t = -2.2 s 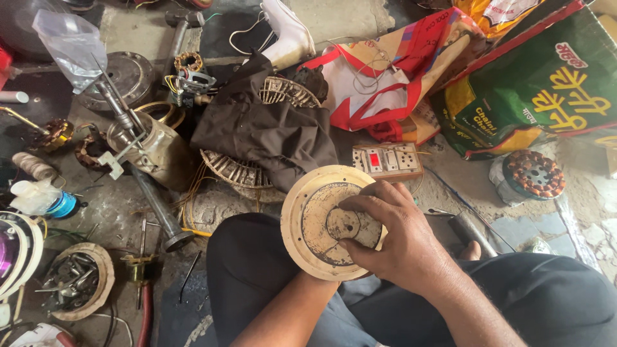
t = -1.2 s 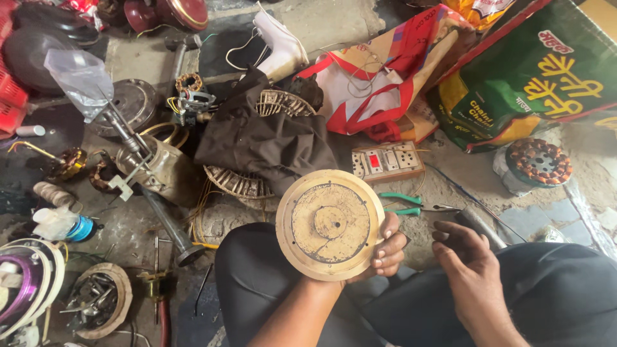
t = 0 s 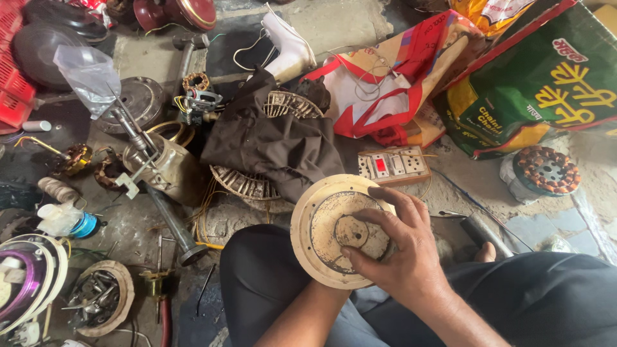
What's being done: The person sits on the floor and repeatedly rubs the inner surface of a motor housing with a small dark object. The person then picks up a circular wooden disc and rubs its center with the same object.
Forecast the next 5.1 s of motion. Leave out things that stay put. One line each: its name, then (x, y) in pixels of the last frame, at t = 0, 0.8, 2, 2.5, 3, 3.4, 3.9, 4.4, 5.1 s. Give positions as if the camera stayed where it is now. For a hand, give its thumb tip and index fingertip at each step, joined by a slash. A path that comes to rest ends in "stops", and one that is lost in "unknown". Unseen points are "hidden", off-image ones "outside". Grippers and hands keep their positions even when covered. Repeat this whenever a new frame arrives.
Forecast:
small wooden center disc: (352, 231) (352, 233) (382, 305) (381, 300) (383, 277) (376, 251) (346, 234) (335, 238) (347, 240)
left hand: (348, 207)/(379, 194) (345, 207)/(380, 194) (354, 211)/(399, 248) (360, 210)/(397, 248) (356, 208)/(391, 241) (352, 208)/(388, 233) (379, 229)/(388, 258) (377, 223)/(389, 263) (339, 205)/(384, 219)
right hand: (348, 253)/(358, 214) (346, 252)/(361, 216) (377, 320)/(395, 286) (377, 320)/(395, 279) (377, 301)/(398, 253) (373, 274)/(405, 222) (371, 258)/(330, 216) (375, 251)/(320, 227) (358, 263)/(349, 194)

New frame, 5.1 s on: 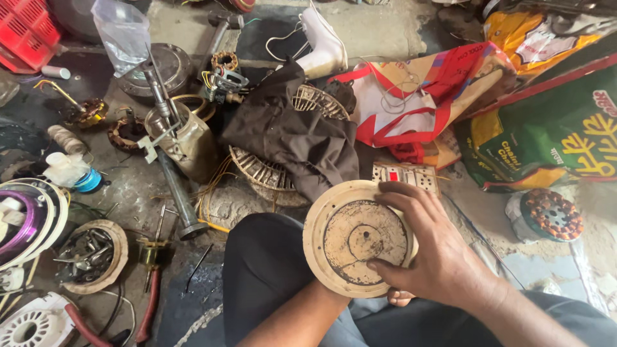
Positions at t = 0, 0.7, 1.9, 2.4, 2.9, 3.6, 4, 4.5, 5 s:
large round wooden disc with center hole: (360, 238) (362, 239) (363, 239) (378, 247) (405, 237) (443, 227) (441, 231) (409, 222) (414, 234)
small wooden center disc: (365, 242) (371, 244) (374, 240) (389, 246) (409, 234) (465, 227) (457, 232) (390, 230) (395, 229)
left hand: (361, 207)/(408, 227) (364, 209)/(402, 202) (366, 214)/(397, 206) (382, 225)/(405, 221) (365, 217)/(371, 215) (467, 247)/(467, 212) (459, 250)/(457, 217) (380, 232)/(392, 214) (392, 252)/(397, 217)
right hand: (377, 266)/(380, 197) (359, 268)/(379, 226) (362, 264)/(379, 224) (429, 229)/(405, 223) (471, 227)/(437, 217) (488, 223)/(448, 211) (488, 225)/(447, 212) (469, 222)/(432, 207) (480, 229)/(452, 218)

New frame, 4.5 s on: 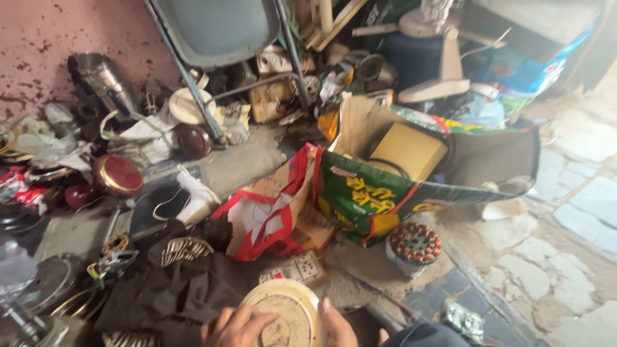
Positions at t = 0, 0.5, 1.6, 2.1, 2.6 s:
large round wooden disc with center hole: (281, 318) (277, 331) hidden hidden hidden
left hand: (266, 340)/(273, 314) outside/(266, 320) unknown
right hand: (321, 293)/(292, 294) (323, 298)/(303, 298) (305, 304)/(291, 294) (362, 198)/(363, 189) (347, 211)/(347, 197)

